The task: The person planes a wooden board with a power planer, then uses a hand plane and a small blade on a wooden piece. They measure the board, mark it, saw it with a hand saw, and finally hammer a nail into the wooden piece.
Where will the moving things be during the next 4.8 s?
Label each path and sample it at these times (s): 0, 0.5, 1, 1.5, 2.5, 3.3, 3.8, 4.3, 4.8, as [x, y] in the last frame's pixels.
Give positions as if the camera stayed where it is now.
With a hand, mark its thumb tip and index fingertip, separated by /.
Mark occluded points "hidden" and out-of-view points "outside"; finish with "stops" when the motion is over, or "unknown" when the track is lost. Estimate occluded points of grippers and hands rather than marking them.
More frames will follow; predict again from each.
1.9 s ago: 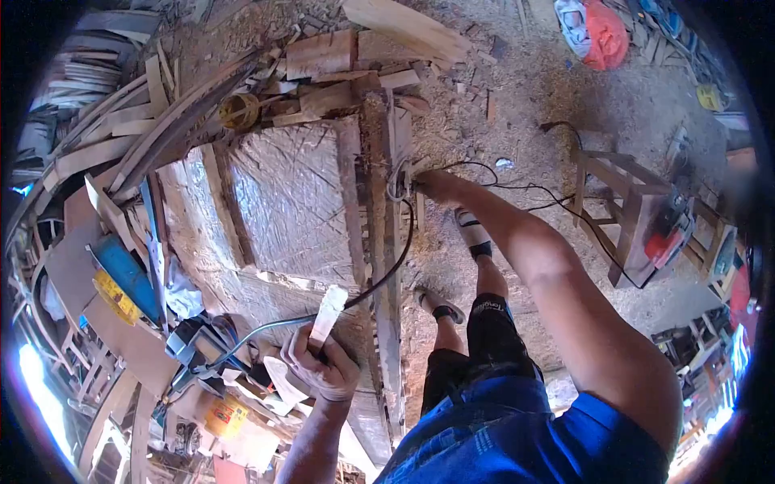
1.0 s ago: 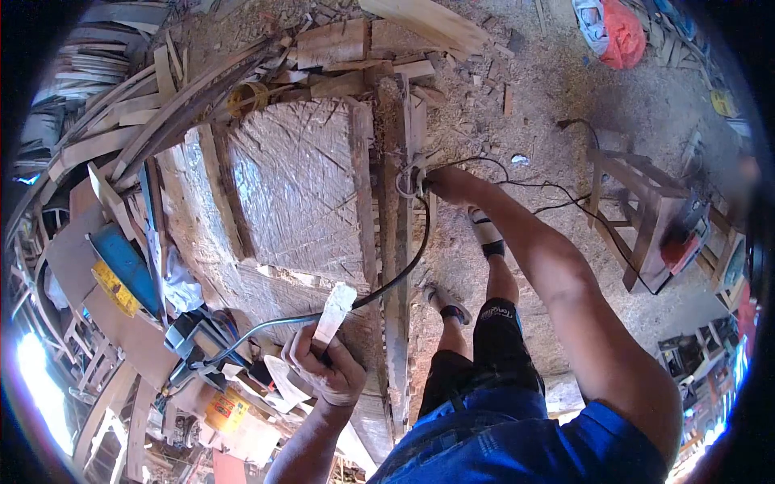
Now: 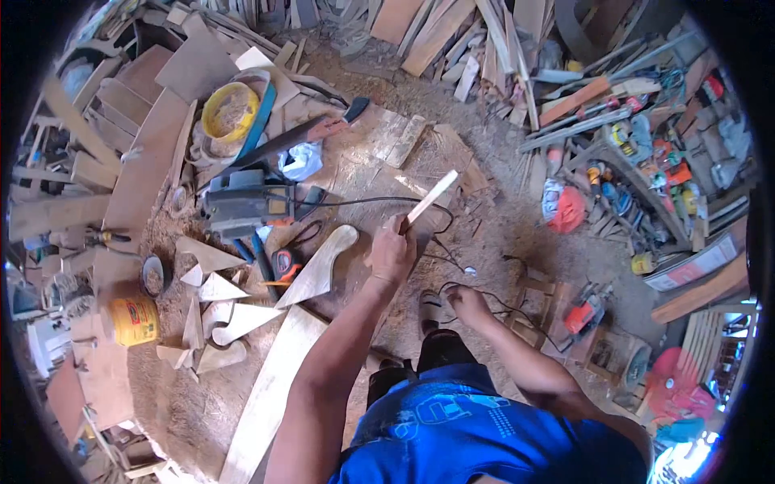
thin reddish wooden stick with pale tip: [409, 219] [295, 354] [271, 409] [269, 409] [269, 412] [270, 410] [270, 411] stops
gray-green electric power planer: [245, 203] [245, 203] [245, 203] [235, 221] [311, 382] [321, 388] [316, 393] [311, 395] [302, 400]
left hand: [411, 231]/[407, 222] [292, 361]/[312, 355] [270, 417]/[263, 406] [254, 429]/[251, 438] [253, 421]/[245, 429] stops
right hand: [451, 297]/[448, 293] [350, 336]/[346, 331] [244, 200]/[237, 176] [215, 223]/[220, 217] [313, 408]/[305, 393] [333, 416]/[324, 404] [325, 419]/[318, 407] [319, 419]/[313, 408] [309, 425]/[303, 411]

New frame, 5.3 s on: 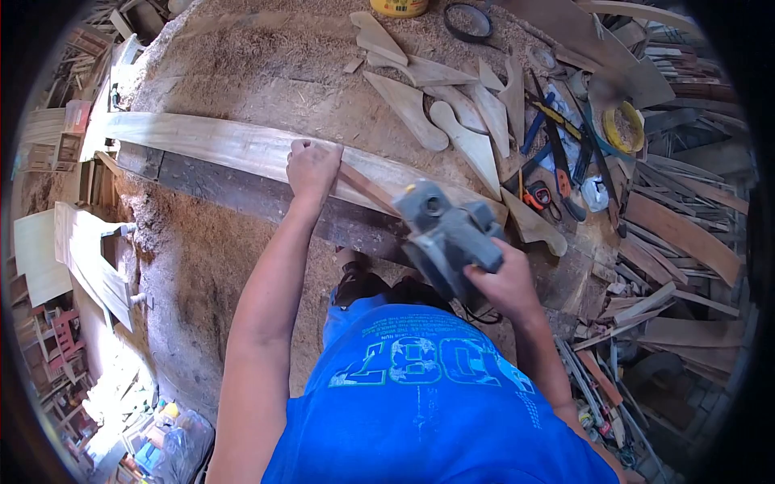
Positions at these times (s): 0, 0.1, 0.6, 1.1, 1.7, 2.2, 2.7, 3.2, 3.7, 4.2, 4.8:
thin reddish wooden stick with pale tip: [357, 180] [361, 183] [356, 183] [344, 176] [338, 173] [333, 171] [332, 171] [358, 185] [360, 183] [374, 184] [382, 189]
gray-green electric power planer: [448, 237] [474, 242] [488, 247] [446, 252] [410, 252] [396, 231] [382, 219] [477, 243] [599, 280] [624, 260] [618, 250]
left hand: [340, 149]/[320, 154] [342, 149]/[326, 159] [322, 144]/[321, 142] [303, 142]/[296, 137] [314, 150]/[296, 141] [311, 154]/[295, 147] [311, 153]/[296, 149] [346, 167]/[324, 154] [377, 216]/[383, 204] [404, 204]/[401, 199] [405, 200]/[406, 195]
right hand: [468, 269]/[472, 246] [492, 274]/[497, 258] [501, 281]/[508, 268] [462, 286]/[468, 267] [428, 283]/[434, 270] [413, 265]/[418, 249] [399, 248]/[404, 227] [499, 275]/[500, 254] [616, 288]/[614, 287] [640, 254]/[638, 256] [633, 250]/[632, 250]

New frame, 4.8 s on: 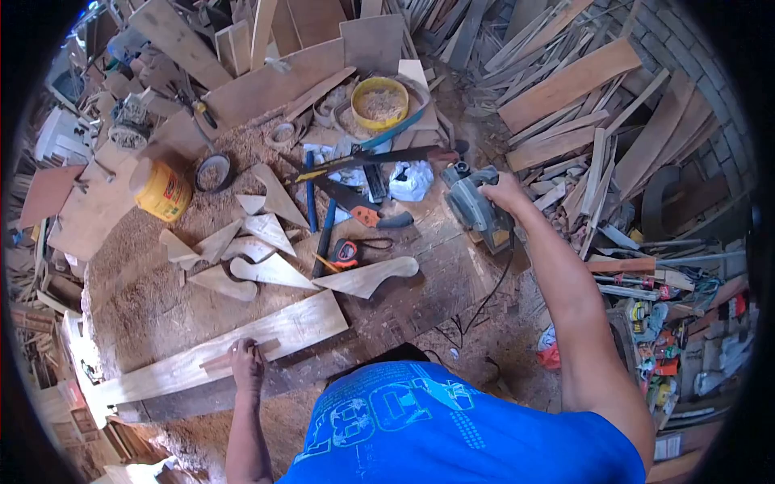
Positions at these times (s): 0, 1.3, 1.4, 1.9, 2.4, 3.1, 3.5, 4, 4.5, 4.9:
thin reddish wooden stick with pale tip: [237, 356] [271, 319] [273, 317] [272, 317] [274, 317] [269, 323] [269, 327] [246, 351] [235, 366] [227, 367]
dark slotted hand plane blade: hidden hidden hidden [451, 140] [456, 153] hidden hidden [274, 295] [249, 349] [241, 340]
left hand: [257, 349]/[256, 346] [295, 313]/[293, 304] [292, 312]/[291, 301] [293, 314]/[291, 303] [293, 312]/[293, 304] [296, 313]/[291, 305] [297, 312]/[294, 310] [216, 320]/[225, 313] [227, 365]/[243, 358] [220, 369]/[239, 365]
right hand: [480, 188]/[485, 186] [450, 138]/[461, 140] [451, 139]/[460, 145] [454, 139]/[468, 142] [464, 146]/[471, 147] [472, 133]/[474, 134] [414, 188]/[415, 184] [275, 320]/[266, 307] [264, 371]/[247, 362] [244, 357]/[244, 343]

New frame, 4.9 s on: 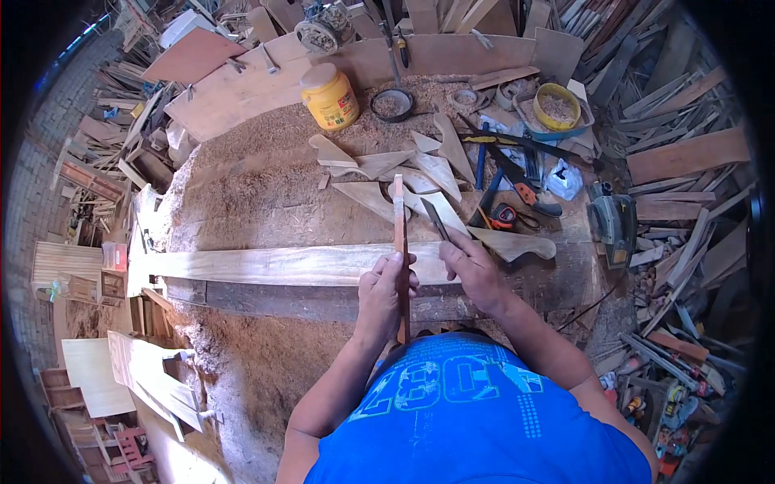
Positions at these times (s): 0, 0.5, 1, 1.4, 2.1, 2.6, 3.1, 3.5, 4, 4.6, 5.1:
thin reddish wooden stick with pale tip: [402, 257] [410, 259] [417, 263] [419, 270] [418, 260] [416, 261] [417, 257] [420, 255] [371, 278] [401, 267] [408, 270]
dark slotted hand plane blade: [441, 232] [439, 263] [439, 277] [450, 262] [442, 279] [443, 274] [443, 272] [446, 270] [494, 236] [433, 278] [438, 272]
left hand: [397, 254]/[413, 260] [403, 247]/[420, 265] [411, 254]/[429, 279] [410, 267]/[425, 291] [413, 261]/[423, 278] [420, 279]/[422, 260] [413, 276]/[420, 250] [413, 274]/[425, 248] [373, 288]/[375, 277] [402, 279]/[408, 277] [406, 284]/[411, 280]
right hand: [442, 247]/[435, 239] [422, 257]/[426, 249] [432, 247]/[424, 263] [455, 224]/[447, 243] [435, 246]/[426, 265] [438, 244]/[426, 263] [443, 239]/[431, 256] [451, 232]/[446, 256] [516, 203]/[506, 223] [426, 250]/[421, 270] [444, 235]/[436, 254]

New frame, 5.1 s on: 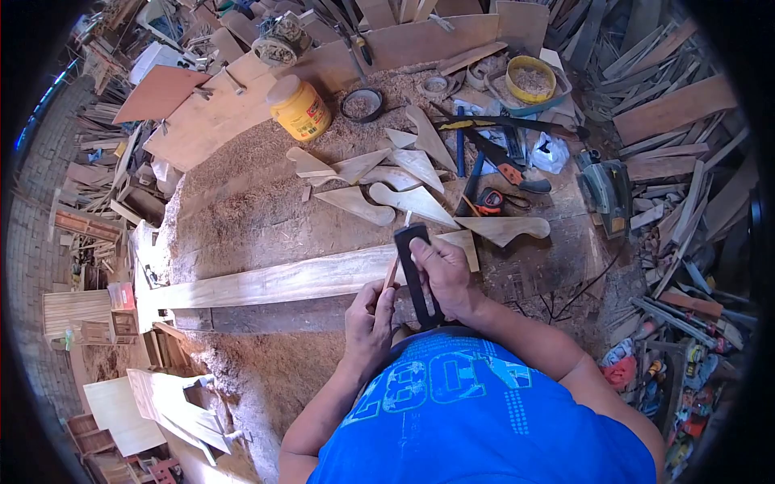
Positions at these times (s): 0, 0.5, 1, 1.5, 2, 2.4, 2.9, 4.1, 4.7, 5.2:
thin reddish wooden stick with pale tip: [390, 277] [377, 280] [387, 272] [392, 272] [380, 285] [389, 276] [379, 297] stops
dark slotted hand plane blade: [419, 275] [422, 280] [412, 286] [414, 283] [449, 240] [418, 276] [458, 234] [423, 279] [418, 283] [452, 240]
left hand: [388, 292]/[395, 286] [380, 291]/[376, 281] [382, 281]/[395, 271] [384, 282]/[399, 285] [370, 287]/[396, 294] [381, 282]/[400, 293] [370, 304]/[391, 315] [388, 303]/[383, 299] [385, 303]/[383, 300] [380, 302]/[378, 301]
right hand: [420, 237]/[416, 257] [413, 250]/[411, 272] [402, 263]/[390, 274] [404, 256]/[399, 271] [451, 202]/[448, 226] [403, 253]/[401, 269] [464, 193]/[459, 217] [416, 241]/[415, 265] [405, 257]/[403, 274] [450, 204]/[451, 223]

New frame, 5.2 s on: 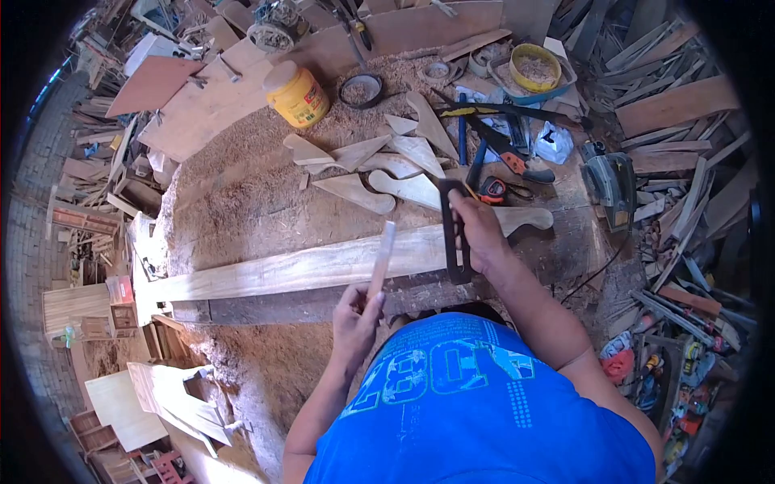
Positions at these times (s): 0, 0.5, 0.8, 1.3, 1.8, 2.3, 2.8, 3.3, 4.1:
dark slotted hand plane blade: [455, 231] [442, 275] [435, 284] [422, 278] [407, 256] [393, 263] [386, 260] [383, 260] [373, 254]
right hand: [454, 194]/[454, 214] [431, 260]/[432, 266] [416, 278]/[418, 280] [419, 294]/[420, 291] [421, 261]/[417, 251] [410, 264]/[388, 251] [399, 255]/[382, 248] [397, 254]/[380, 249] [378, 246]/[385, 247]

